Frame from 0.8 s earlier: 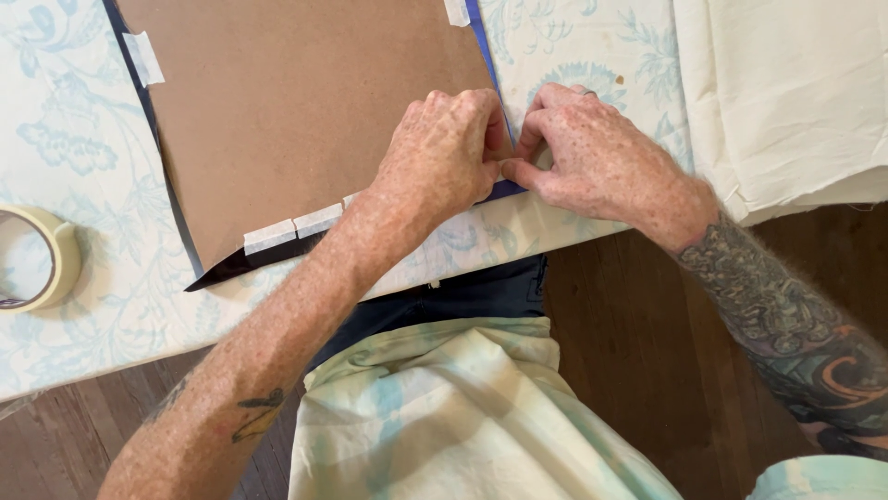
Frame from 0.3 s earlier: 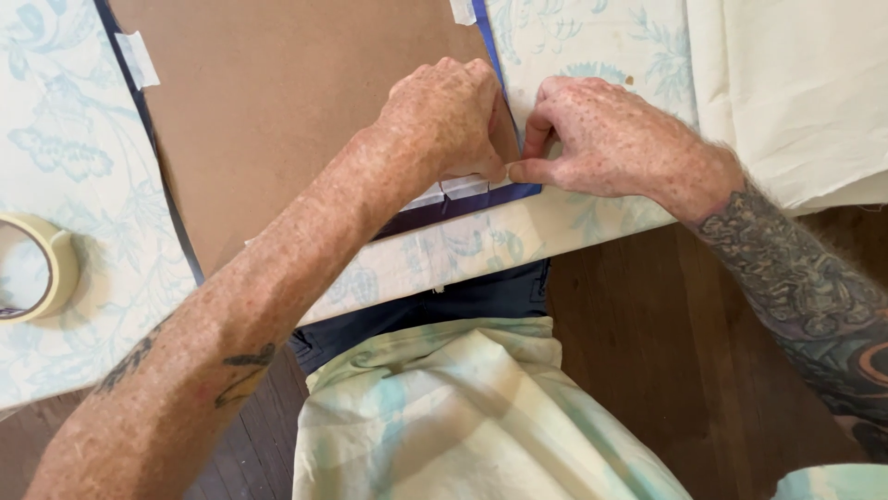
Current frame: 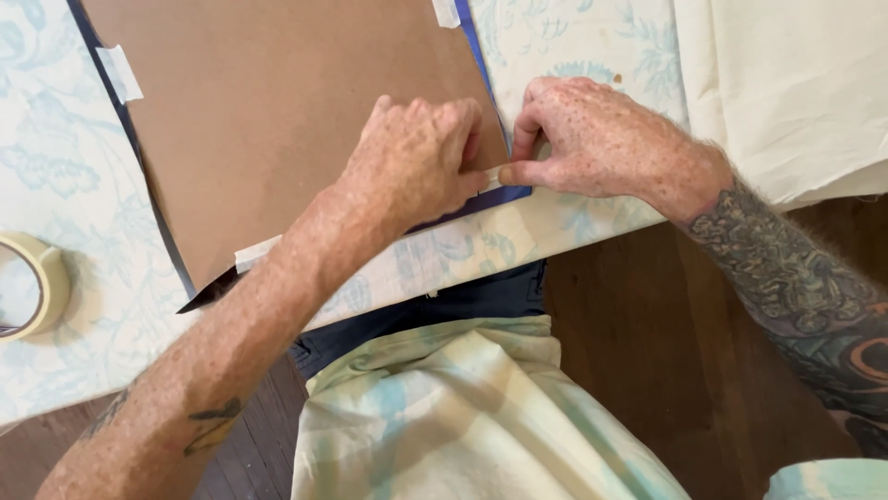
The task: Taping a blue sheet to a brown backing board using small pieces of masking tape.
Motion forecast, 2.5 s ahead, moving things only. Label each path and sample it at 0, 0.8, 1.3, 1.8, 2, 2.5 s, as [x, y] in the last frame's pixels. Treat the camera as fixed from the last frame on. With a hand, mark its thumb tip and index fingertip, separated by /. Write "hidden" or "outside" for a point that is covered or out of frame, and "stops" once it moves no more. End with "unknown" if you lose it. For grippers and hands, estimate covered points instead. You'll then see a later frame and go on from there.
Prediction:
small piece of masking tape: [494, 178] [503, 175] [518, 171] stops
left hand: [482, 174]/[463, 162] [496, 259]/[498, 184] [523, 255]/[514, 159] [525, 254]/[516, 166] [521, 252]/[513, 173] [518, 243]/[513, 169]
right hand: [500, 180]/[530, 176] [507, 173]/[537, 173] [572, 129]/[566, 119] [515, 141]/[536, 151] [515, 144]/[534, 157] [523, 146]/[536, 157]

